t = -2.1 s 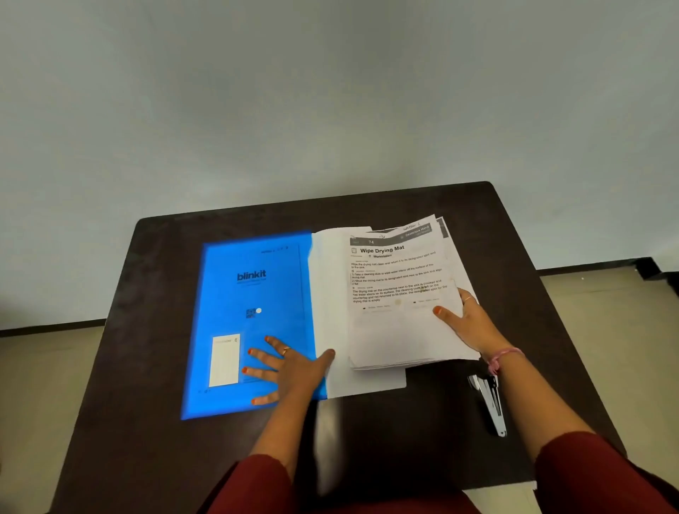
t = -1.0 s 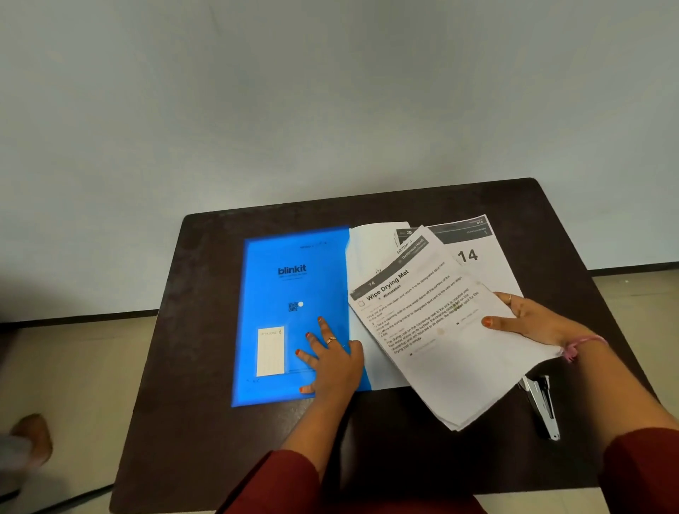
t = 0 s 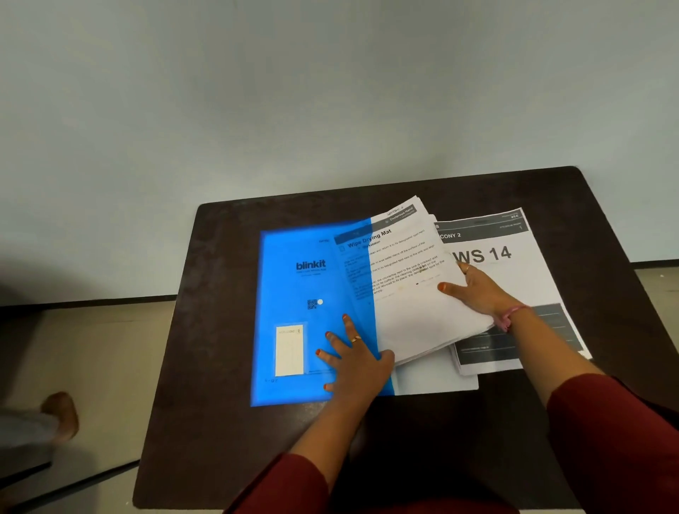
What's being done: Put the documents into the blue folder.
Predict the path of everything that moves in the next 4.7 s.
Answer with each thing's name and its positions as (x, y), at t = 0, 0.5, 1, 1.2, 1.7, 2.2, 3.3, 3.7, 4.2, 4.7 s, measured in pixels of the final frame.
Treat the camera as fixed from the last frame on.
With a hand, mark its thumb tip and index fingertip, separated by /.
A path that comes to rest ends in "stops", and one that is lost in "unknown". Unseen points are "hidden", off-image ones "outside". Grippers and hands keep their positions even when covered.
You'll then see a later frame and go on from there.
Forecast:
"Wipe Drying Mat" printed paper stack: (406, 278) (367, 292) (342, 300) (342, 301) (315, 306) (315, 308) (309, 303) stops
"WS 14" printed paper stack: (501, 286) (501, 286) (501, 286) (501, 286) (501, 286) (501, 286) (516, 286) (525, 281) (534, 284) (544, 282)
left hand: (385, 350)/(343, 316) (389, 355)/(347, 318) (387, 352)/(350, 317) (387, 353)/(355, 317) (385, 353)/(353, 317) (388, 354)/(352, 320) (453, 279)/(435, 272) (451, 276)/(435, 271) (453, 275)/(434, 267) (473, 250)/(458, 241)
right hand: (438, 283)/(437, 268) (393, 304)/(400, 287) (392, 299)/(401, 286) (399, 306)/(396, 298) (369, 312)/(369, 306) (379, 329)/(374, 313) (538, 262)/(552, 244) (532, 248)/(536, 249) (550, 249)/(544, 247) (563, 253)/(553, 247)

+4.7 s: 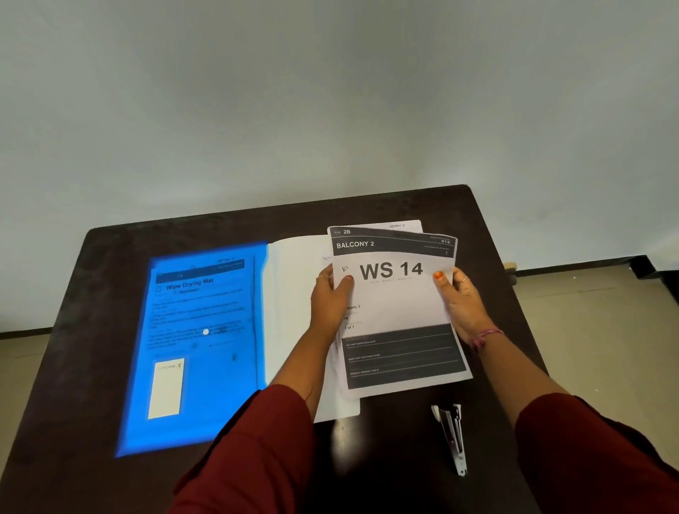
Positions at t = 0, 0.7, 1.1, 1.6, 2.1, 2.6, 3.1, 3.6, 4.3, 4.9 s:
"WS 14" printed paper stack: (399, 307) (355, 283) (358, 309) (352, 356) (344, 383) (302, 331) (282, 312) (242, 318) (208, 329) (193, 336)
left hand: (351, 274)/(342, 265) (299, 268)/(298, 264) (264, 335)/(202, 330) (262, 370)/(206, 361) (248, 368)/(213, 361) (265, 380)/(220, 352) (256, 386)/(255, 339) (261, 384)/(246, 342) (258, 380)/(244, 342) (254, 382)/(243, 341)
right hand: (436, 274)/(432, 266) (408, 294)/(404, 286) (404, 330)/(399, 322) (401, 362)/(399, 347) (396, 372)/(389, 361) (345, 322)/(344, 311) (322, 314)/(330, 295) (277, 341)/(289, 308) (257, 344)/(259, 320) (246, 353)/(244, 345)

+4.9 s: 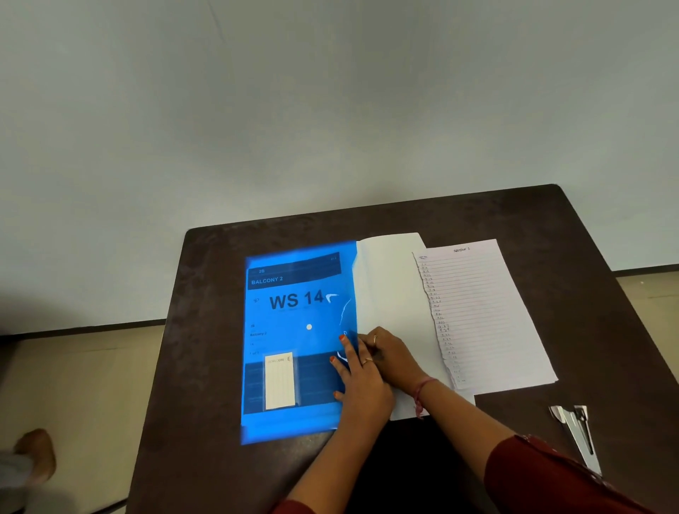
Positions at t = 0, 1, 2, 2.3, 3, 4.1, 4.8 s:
lined paper stack with numbered margin: (484, 316) (529, 302) (552, 307) (530, 306) (477, 347) (406, 347) (350, 323)
left hand: (372, 376)/(355, 336) (442, 309)/(434, 310) (461, 292)/(449, 288) (438, 291)/(426, 289) (387, 368)/(313, 355) (371, 367)/(333, 332) (371, 383)/(354, 335)
right hand: (358, 348)/(352, 340) (511, 298)/(518, 296) (529, 305)/(532, 298) (526, 300)/(527, 284) (490, 353)/(488, 339) (447, 333)/(441, 303) (381, 336)/(390, 303)

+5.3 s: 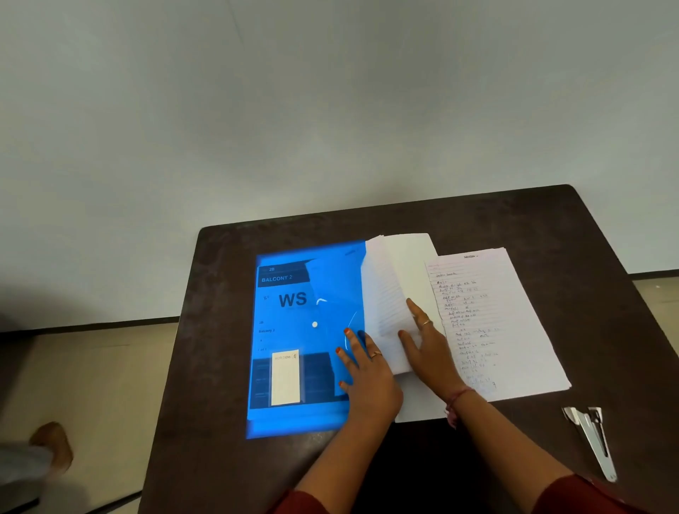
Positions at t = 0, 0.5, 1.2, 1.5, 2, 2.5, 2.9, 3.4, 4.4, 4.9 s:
lined paper stack with numbered margin: (366, 313) (358, 315) (319, 326) (319, 324) (310, 325) (305, 326) stops
handwritten notes paper stack: (494, 322) (494, 322) (494, 322) (494, 322) (494, 322) (494, 322) (494, 322) (507, 322) (492, 312) (470, 340)
left hand: (382, 375)/(361, 331) (381, 381)/(362, 333) (388, 382)/(361, 330) (394, 386)/(363, 331) (393, 380)/(361, 330) (394, 380)/(361, 329) (397, 377)/(385, 334) (470, 354)/(446, 338) (462, 351)/(449, 331) (389, 352)/(329, 342)
right hand: (398, 328)/(409, 299) (383, 338)/(396, 301) (358, 336)/(359, 311) (360, 330)/(352, 316) (353, 335)/(355, 333) (353, 336)/(356, 343) (438, 332)/(430, 322) (512, 334)/(554, 312) (513, 325)/(521, 316) (491, 352)/(492, 334)

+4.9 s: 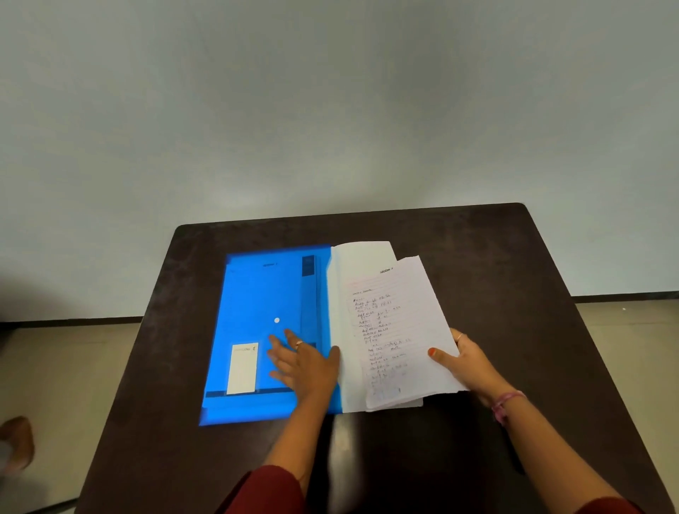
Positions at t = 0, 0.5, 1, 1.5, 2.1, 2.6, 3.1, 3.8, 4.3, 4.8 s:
handwritten notes paper stack: (403, 334) (389, 331) (396, 345) (368, 345) (341, 321) (309, 318) (275, 320) hidden hidden hidden
left hand: (335, 346)/(281, 334) (326, 359)/(279, 345) (317, 370)/(315, 339) (328, 388)/(319, 365) (334, 375)/(311, 332) (328, 375)/(313, 332) (334, 374)/(317, 328) (220, 335)/(219, 329) (214, 340)/(219, 328) (255, 357)/(219, 325)
right hand: (428, 349)/(431, 333) (418, 332)/(418, 321) (425, 345)/(421, 314) (389, 330)/(378, 304) (365, 302)/(364, 277) (334, 313)/(346, 290) (319, 330)/(319, 312) (326, 338)/(329, 334) (320, 350)/(326, 330) (336, 317)/(336, 306)

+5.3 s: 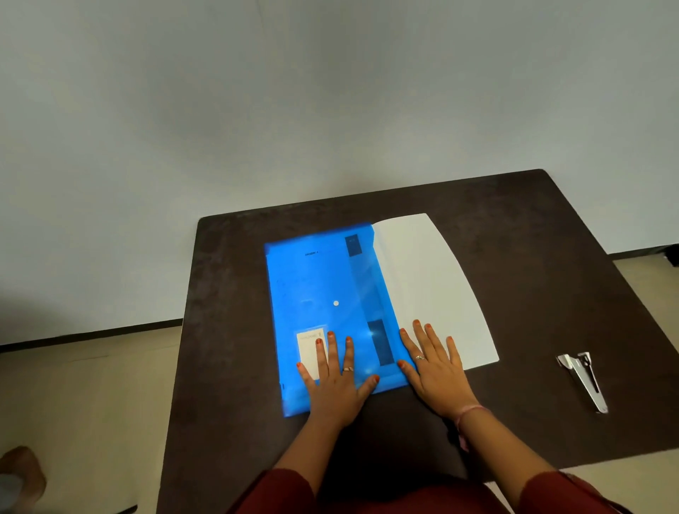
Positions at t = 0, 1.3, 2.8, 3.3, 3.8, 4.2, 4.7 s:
blue plastic folder with white flap: (339, 311) (355, 313) (406, 322) (399, 322) stops
left hand: (374, 370)/(346, 339) (358, 338)/(309, 322) (407, 360)/(389, 307) stops
right hand: (404, 361)/(405, 328) (478, 310)/(498, 295) (432, 311)/(421, 312) (407, 319)/(402, 324) (404, 327)/(398, 310) (404, 338)/(398, 311) (423, 327)/(408, 318)

